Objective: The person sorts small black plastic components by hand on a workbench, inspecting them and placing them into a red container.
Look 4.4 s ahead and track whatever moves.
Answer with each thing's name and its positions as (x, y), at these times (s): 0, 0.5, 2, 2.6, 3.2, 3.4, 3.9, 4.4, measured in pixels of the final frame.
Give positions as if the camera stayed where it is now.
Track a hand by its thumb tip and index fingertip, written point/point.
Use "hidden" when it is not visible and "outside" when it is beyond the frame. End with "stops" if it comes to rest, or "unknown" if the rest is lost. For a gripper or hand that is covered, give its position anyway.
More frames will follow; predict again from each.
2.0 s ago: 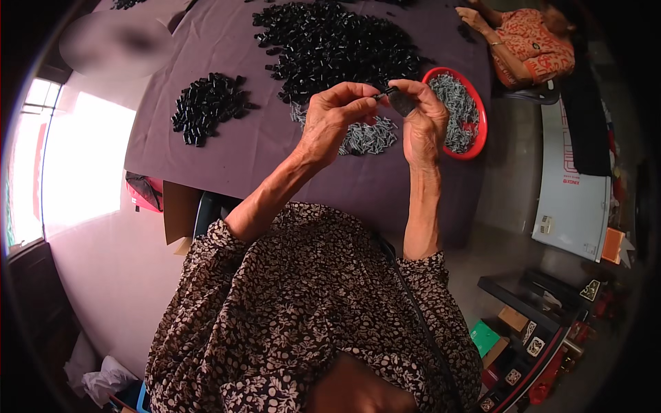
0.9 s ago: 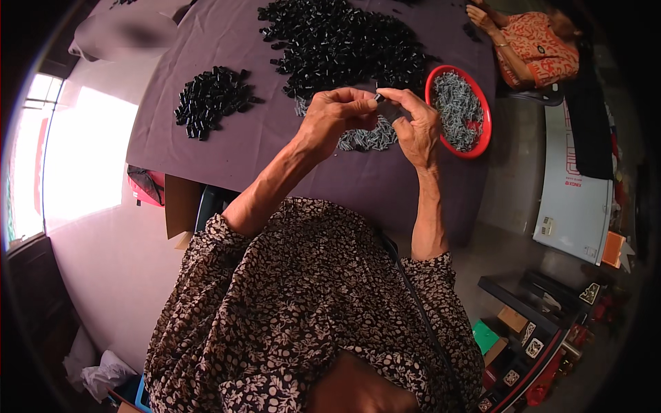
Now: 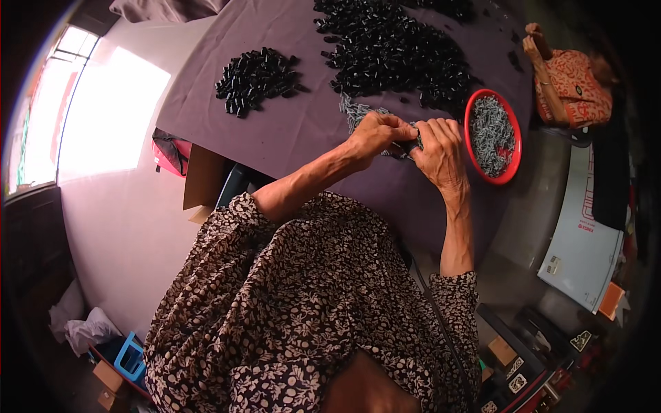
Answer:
small black plastic assembly: (417, 135) (405, 144) hidden hidden hidden hidden hidden hidden
small black plastic shell: hidden hidden (391, 133) (411, 117) (416, 122) (415, 124) (416, 140) (418, 135)
small grey pin: hidden hidden hidden (437, 136) (420, 123) (419, 125) (420, 129) (422, 134)
left hand: (412, 130)/(412, 136) (405, 144)/(404, 149) (386, 136)/(390, 129) (403, 111)/(409, 113) (410, 114)/(414, 116) (409, 118)/(410, 117) (412, 140)/(409, 139) (414, 133)/(413, 131)
right hand: (418, 142)/(422, 135) (409, 149)/(415, 148) (400, 144)/(393, 135) (443, 142)/(441, 134) (430, 138)/(425, 123) (430, 139)/(423, 125) (430, 148)/(424, 130) (440, 147)/(429, 129)

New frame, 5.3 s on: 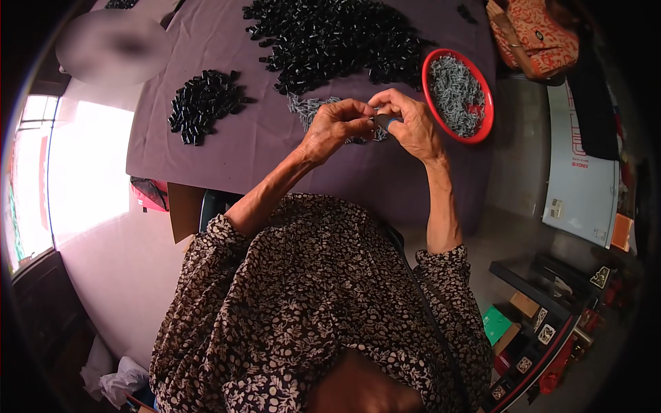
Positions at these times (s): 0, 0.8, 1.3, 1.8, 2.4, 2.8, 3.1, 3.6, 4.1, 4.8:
small black plastic shell: (372, 116) (352, 91) (368, 86) (376, 82) (377, 81) (380, 81) (377, 81) (371, 81) (374, 83) (376, 81)
small black plastic shell: hidden (375, 87) (379, 87) (392, 77) (383, 75) (385, 75) (382, 75) (386, 70) (380, 80) (382, 79)
left hand: (370, 121)/(370, 118) (346, 93)/(349, 89) (361, 88)/(365, 84) (370, 85)/(373, 81) (375, 86)/(376, 83) (378, 88)/(378, 82) unknown
right hand: (390, 120)/(375, 105) (382, 88)/(378, 83) (394, 96)/(387, 81) (402, 75)/(397, 68) (390, 78)/(389, 71) (393, 79)/(391, 71) (394, 77)/(391, 69) (396, 73)/(392, 63) (394, 91)/(382, 71) (399, 88)/(389, 69)

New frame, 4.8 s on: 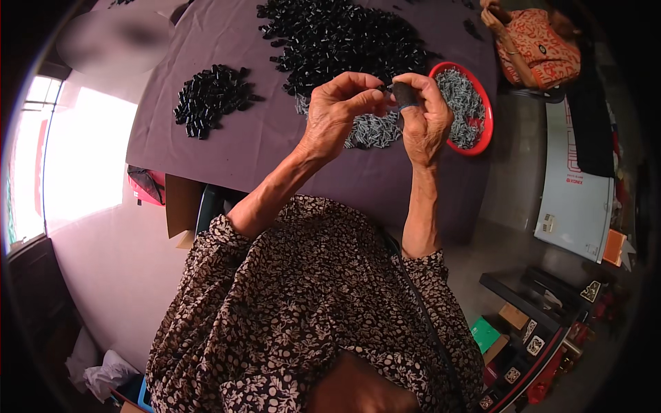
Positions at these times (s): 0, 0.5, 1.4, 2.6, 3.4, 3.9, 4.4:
left hand: (378, 91)/(381, 86) (380, 95)/(382, 89) (380, 99)/(379, 91) (379, 101)/(381, 94) (379, 102)/(380, 98) stops
right hand: (405, 97)/(398, 78) (400, 99)/(395, 81) (391, 101)/(395, 88) (392, 105)/(395, 92) (394, 103)/(397, 90) (397, 105)/(392, 87) (397, 107)/(392, 89)

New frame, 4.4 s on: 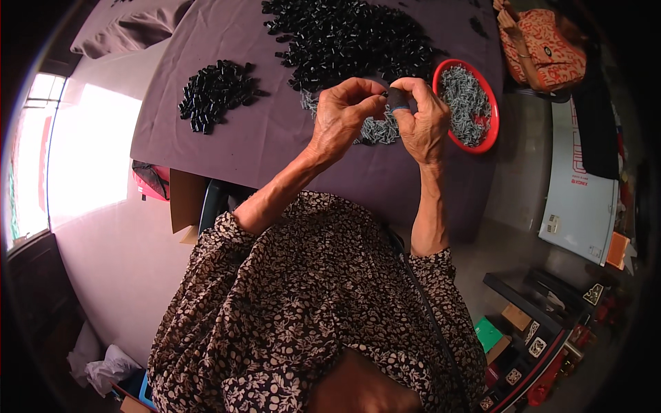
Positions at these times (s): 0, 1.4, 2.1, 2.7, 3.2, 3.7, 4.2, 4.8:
small black plastic shell: (385, 94) (388, 90) (387, 87) (382, 85) (382, 88) (381, 87) (376, 84) (368, 100)
small black plastic shell: hidden (393, 85) (391, 84) (386, 82) (386, 86) (384, 85) (379, 82) hidden
left hand: (384, 98)/(384, 96) (384, 96)/(385, 92) (383, 91)/(386, 89) (381, 91)/(382, 89) (379, 91)/(381, 89) (378, 91)/(380, 88) (369, 84)/(372, 91) (363, 91)/(368, 99)
right hand: (404, 103)/(399, 84) (403, 85)/(398, 76) (410, 96)/(396, 75) (407, 100)/(392, 75) (406, 96)/(392, 78) (399, 90)/(387, 76) (394, 102)/(382, 76) (384, 110)/(380, 93)

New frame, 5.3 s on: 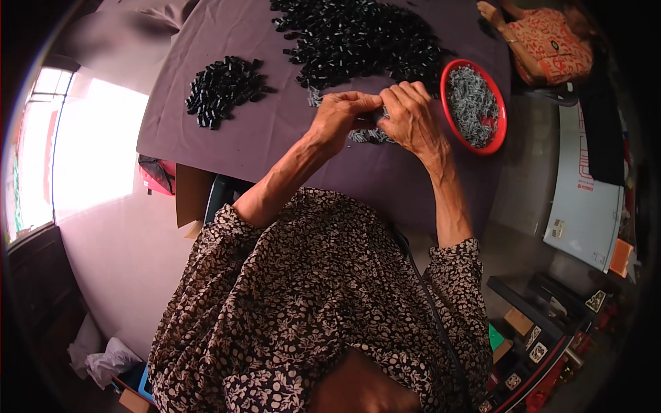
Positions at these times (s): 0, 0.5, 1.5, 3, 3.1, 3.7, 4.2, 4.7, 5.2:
small black plastic shell: hidden hidden hidden (382, 98) (380, 94) (360, 79) (365, 84) (384, 88) (384, 95)
left hand: (375, 97)/(378, 104) (382, 114)/(383, 121) (229, 85)/(226, 79) (366, 98)/(364, 91) (373, 94)/(369, 88) (351, 73)/(356, 76) (357, 79)/(363, 79) (374, 84)/(384, 84) (378, 93)/(382, 92)
right hand: (388, 113)/(391, 106) (391, 122)/(395, 119) (411, 96)/(402, 79) (386, 102)/(385, 96) (391, 98)/(389, 90) (384, 103)/(381, 101) (394, 96)/(393, 92) (399, 95)/(393, 77) (403, 106)/(391, 79)

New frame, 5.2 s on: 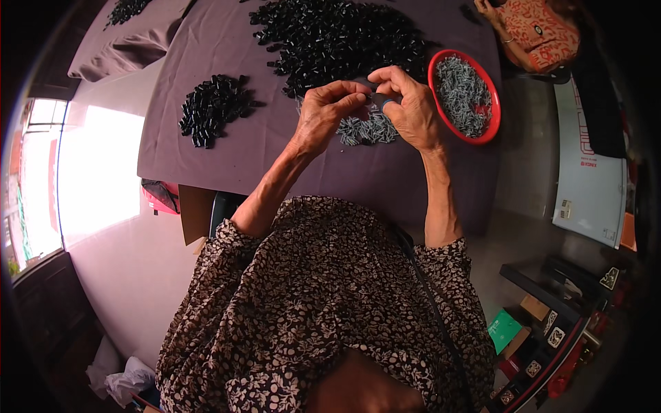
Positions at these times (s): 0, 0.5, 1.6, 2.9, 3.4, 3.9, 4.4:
small black plastic shell: (369, 96) (372, 105) (370, 103) (348, 94) (346, 92) (365, 83) (377, 76)
small grey pin: hidden hidden (373, 101) (349, 90) (348, 88) hidden hidden
left hand: (362, 95)/(367, 93) (367, 104)/(370, 102) (363, 100)/(368, 96) (344, 96)/(347, 95) (341, 93)/(344, 93) (358, 85)/(359, 84) (371, 79)/(377, 75)
right hand: (389, 104)/(374, 79) (394, 105)/(374, 86) (393, 108)/(375, 82) (391, 93)/(382, 84) (382, 81)/(372, 73) (389, 78)/(383, 71) (400, 87)/(392, 73)

